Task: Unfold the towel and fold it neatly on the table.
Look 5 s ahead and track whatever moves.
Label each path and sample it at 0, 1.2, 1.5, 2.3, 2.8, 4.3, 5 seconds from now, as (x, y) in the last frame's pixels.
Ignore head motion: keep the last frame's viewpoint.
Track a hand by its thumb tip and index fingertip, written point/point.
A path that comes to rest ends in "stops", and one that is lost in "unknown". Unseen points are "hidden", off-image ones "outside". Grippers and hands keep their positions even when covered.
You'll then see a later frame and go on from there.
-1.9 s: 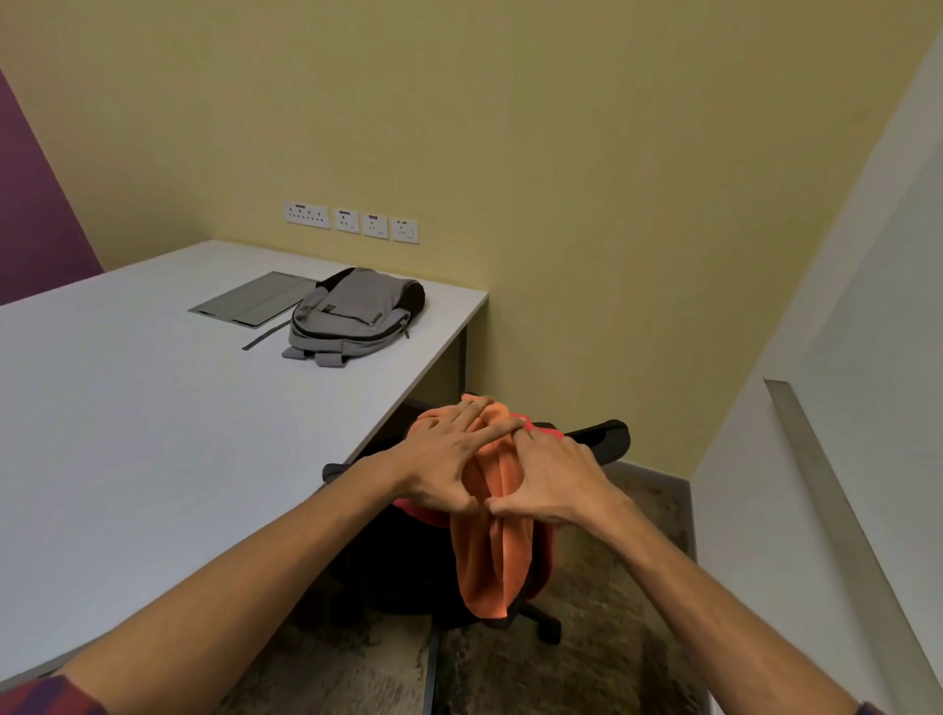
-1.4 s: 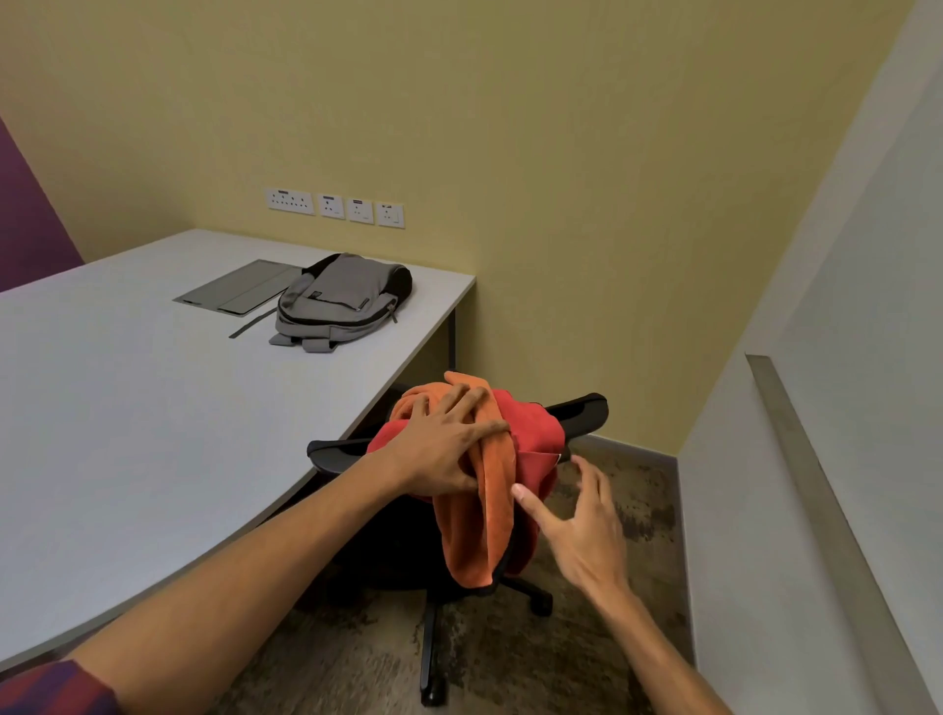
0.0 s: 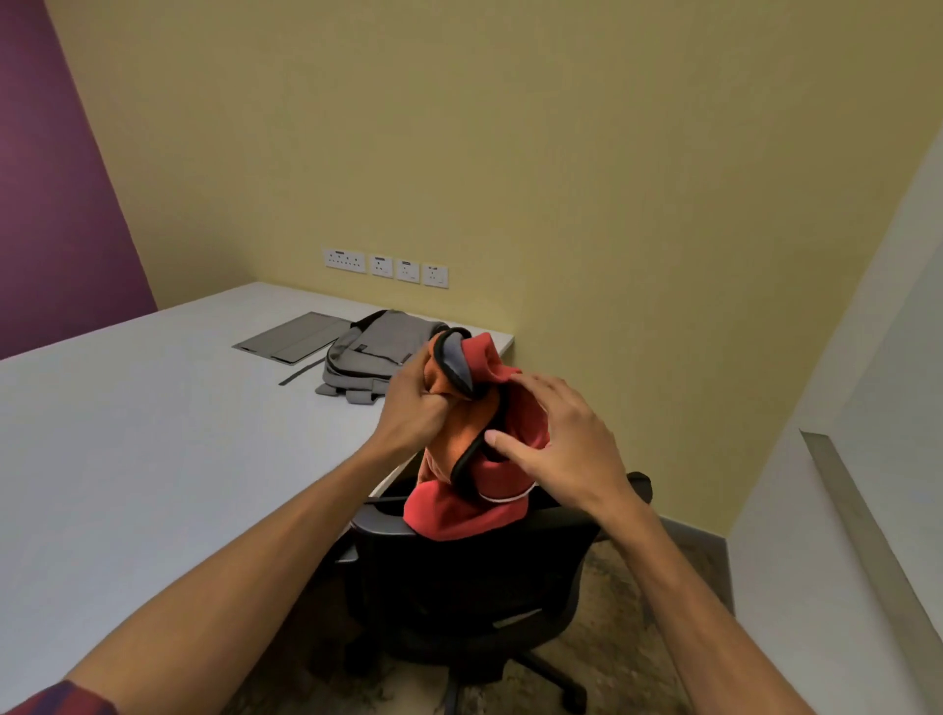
orange and grey towel: (457, 413) (375, 319) (284, 295) (112, 315) (112, 407) (16, 472) (6, 468)
red polo T-shirt: (494, 457) (431, 389) (339, 382) (107, 383) (150, 441) (116, 450) (119, 456)
left hand: (473, 389)/(467, 350) (437, 395)/(390, 360) (276, 327)/(281, 322) (106, 360)/(121, 334) (110, 425)/(124, 415) (156, 451)/(155, 453) (59, 480)/(52, 470)
right hand: (489, 431)/(507, 375) (423, 294)/(393, 257) (340, 268)/(322, 241) (169, 307)/(157, 289) (144, 402)/(145, 380) (176, 452)/(184, 448) (166, 468)/(172, 465)

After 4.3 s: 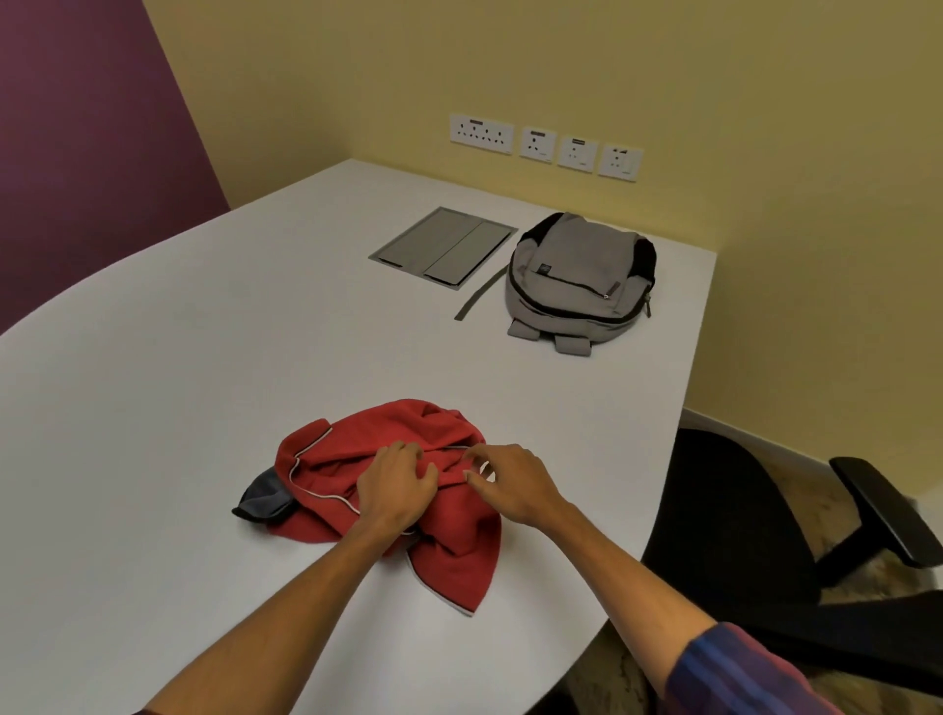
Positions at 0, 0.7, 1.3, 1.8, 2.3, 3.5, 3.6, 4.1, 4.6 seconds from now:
orange and grey towel: (268, 498) (255, 494) (343, 459) (345, 455) (356, 430) (368, 432) (369, 431) (373, 410) (366, 375)
red polo T-shirt: (405, 479) (394, 477) (463, 413) (466, 405) (457, 418) (536, 377) (526, 385) stops
left hand: (429, 462)/(419, 460) (303, 491)/(283, 471) (355, 492)/(336, 503) (402, 449)/(383, 421) (331, 422)/(325, 408) (348, 416)/(351, 439) (353, 415)/(358, 434) (346, 425)/(353, 423) (334, 393)/(344, 411)
right hand: (467, 471)/(463, 458) (432, 477)/(428, 467) (534, 355)/(524, 348) (436, 446)/(436, 393) (467, 428)/(464, 409) (475, 421)/(469, 387) (445, 422)/(439, 386) (407, 371)/(395, 376) (405, 306)/(406, 311)

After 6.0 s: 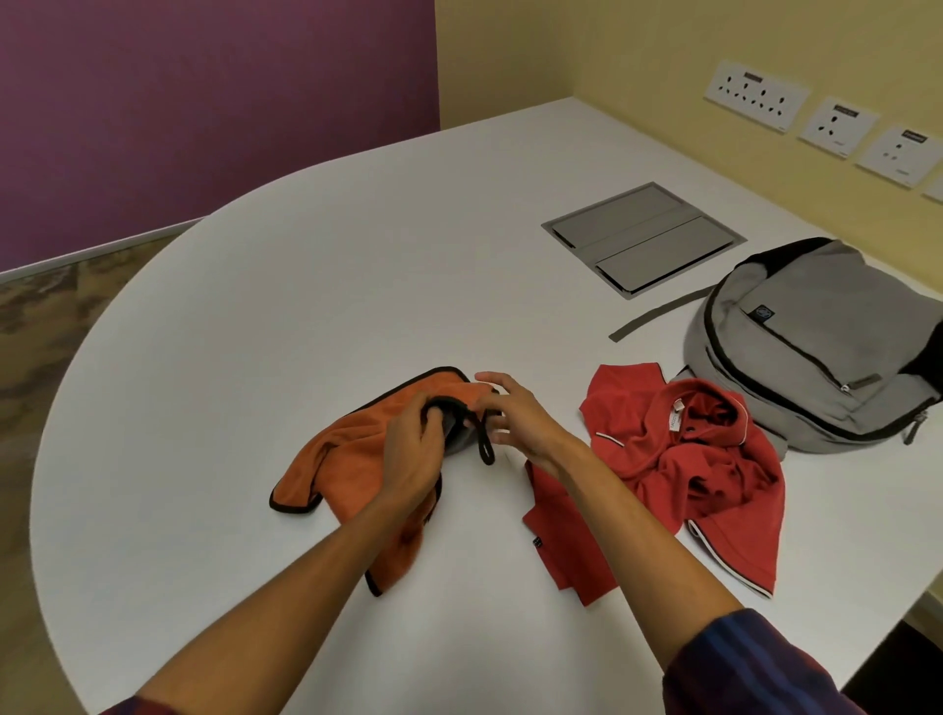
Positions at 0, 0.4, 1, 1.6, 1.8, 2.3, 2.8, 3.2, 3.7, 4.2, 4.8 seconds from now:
orange and grey towel: (376, 460) (374, 465) (412, 351) (395, 381) (393, 451) (372, 514) (371, 517) (373, 513) (375, 510) (364, 394) (363, 530)
left hand: (432, 406)/(451, 401) (422, 413)/(439, 405) (284, 280)/(291, 279) (251, 432)/(265, 425) (255, 533)/(268, 527) (213, 630)/(221, 630) (238, 544)/(240, 539) (263, 483)/(256, 496) (267, 476)/(263, 483) (224, 341)/(219, 341) (225, 552)/(216, 568)
right hand: (467, 408)/(468, 379) (469, 383)/(462, 378) (566, 244)/(556, 243) (522, 413)/(514, 407) (505, 527)/(504, 528) (497, 649)/(485, 643) (472, 541)/(473, 531) (498, 495)/(505, 495) (498, 485)/(499, 497) (523, 363)/(526, 350) (497, 574)/(506, 568)

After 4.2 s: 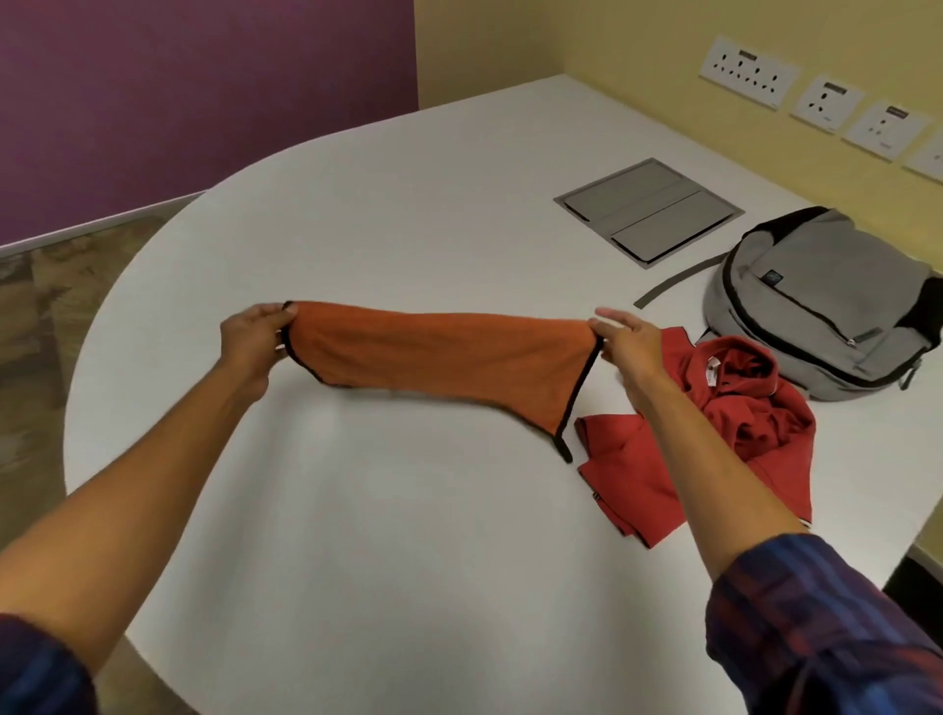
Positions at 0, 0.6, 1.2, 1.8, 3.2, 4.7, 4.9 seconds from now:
orange and grey towel: (442, 357) (442, 492) (441, 503) (427, 509) (432, 503) (368, 489) (361, 495)
left hand: (293, 309)/(291, 308) (302, 523)/(297, 538) (331, 470)/(329, 476) (318, 447)/(323, 451) (443, 510)/(430, 456) (339, 433)/(339, 440) (324, 447)/(322, 445)
right hand: (594, 321)/(595, 309) (574, 523)/(581, 518) (546, 456)/(554, 472) (546, 443)/(545, 450) (535, 496)/(566, 471) (319, 532)/(328, 526) (301, 545)/(310, 535)

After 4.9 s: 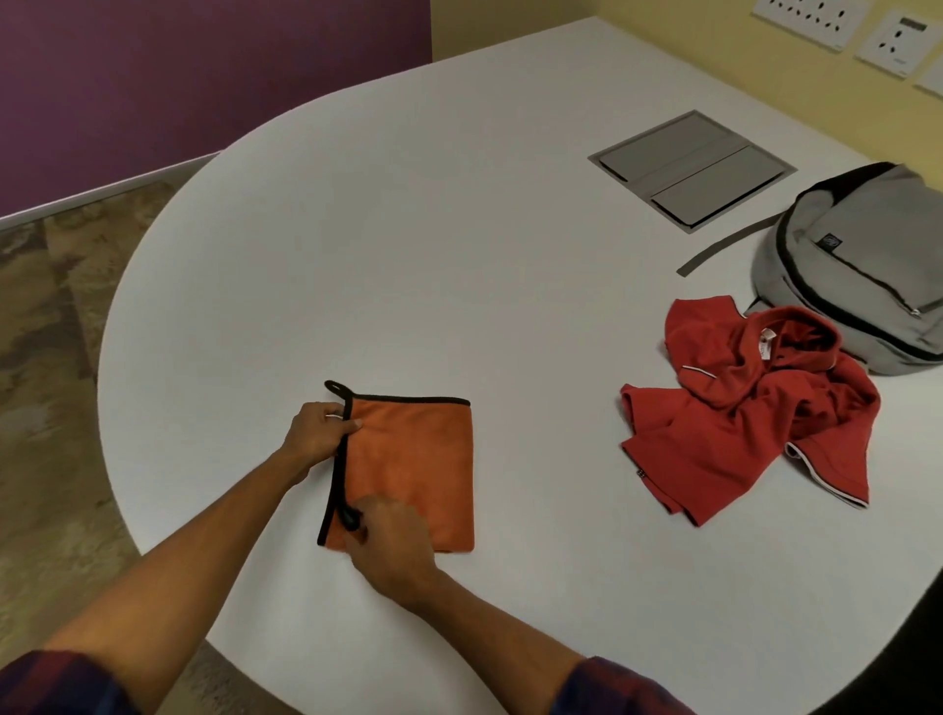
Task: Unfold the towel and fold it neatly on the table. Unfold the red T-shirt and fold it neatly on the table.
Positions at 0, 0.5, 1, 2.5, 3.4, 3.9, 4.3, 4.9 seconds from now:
orange and grey towel: (404, 470) (397, 473) (402, 475) (366, 480) (363, 477) (364, 478) (344, 452) (372, 448)
red polo T-shirt: (751, 402) (751, 402) (751, 402) (751, 402) (751, 402) (751, 402) (751, 402) (727, 401)
left hand: (363, 421)/(360, 419) (361, 450)/(351, 420) (407, 505)/(398, 473) (379, 401)/(375, 400) (416, 468)/(373, 408) (411, 472)/(363, 421) (388, 440)/(348, 398) (598, 403)/(578, 394)
right hand: (347, 521)/(355, 511) (393, 504)/(394, 484) (449, 497)/(468, 472) (357, 549)/(367, 490) (421, 513)/(417, 502) (488, 478)/(482, 470) (617, 432)/(609, 422) (822, 377)/(866, 354)

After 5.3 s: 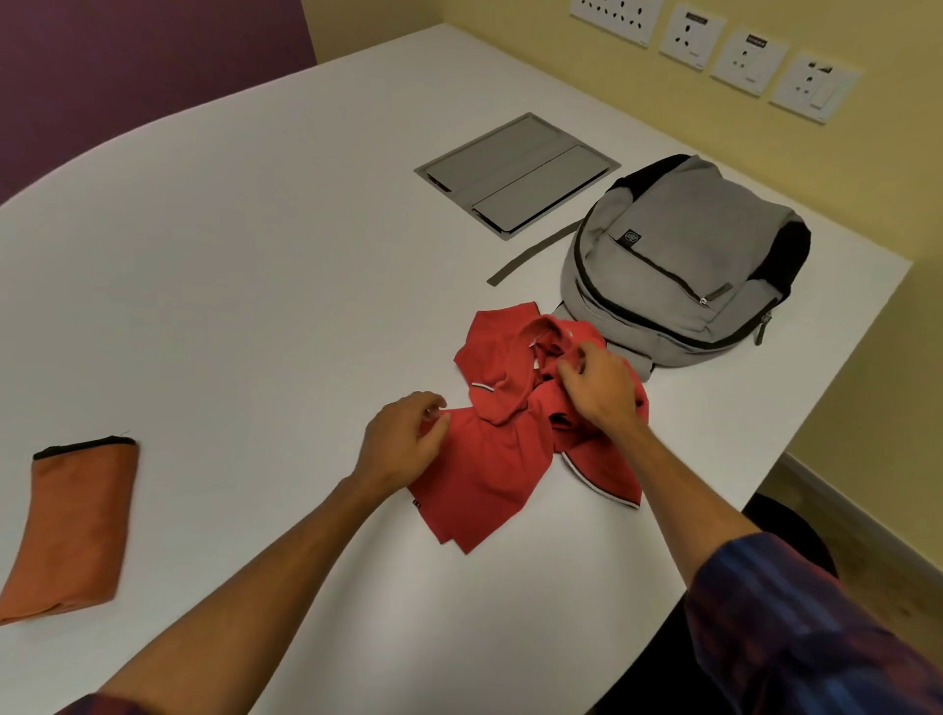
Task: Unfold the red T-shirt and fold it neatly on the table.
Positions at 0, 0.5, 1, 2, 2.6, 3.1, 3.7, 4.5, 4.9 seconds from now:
red polo T-shirt: (523, 416) (507, 418) (480, 430) (510, 407) (463, 397) (545, 349) (570, 310) (771, 180) (556, 256)
left hand: (452, 410)/(448, 405) (452, 396)/(458, 383) (385, 359)/(420, 338) (382, 204)/(414, 224) (355, 268)/(370, 220) (348, 211)/(412, 129) outside outside (399, 99)/(428, 112)
right hand: (559, 361)/(571, 369) (471, 468)/(485, 420) (551, 357)/(538, 358) (549, 448)/(575, 314) (696, 270)/(681, 270) outside outside outside (587, 336)/(601, 360)

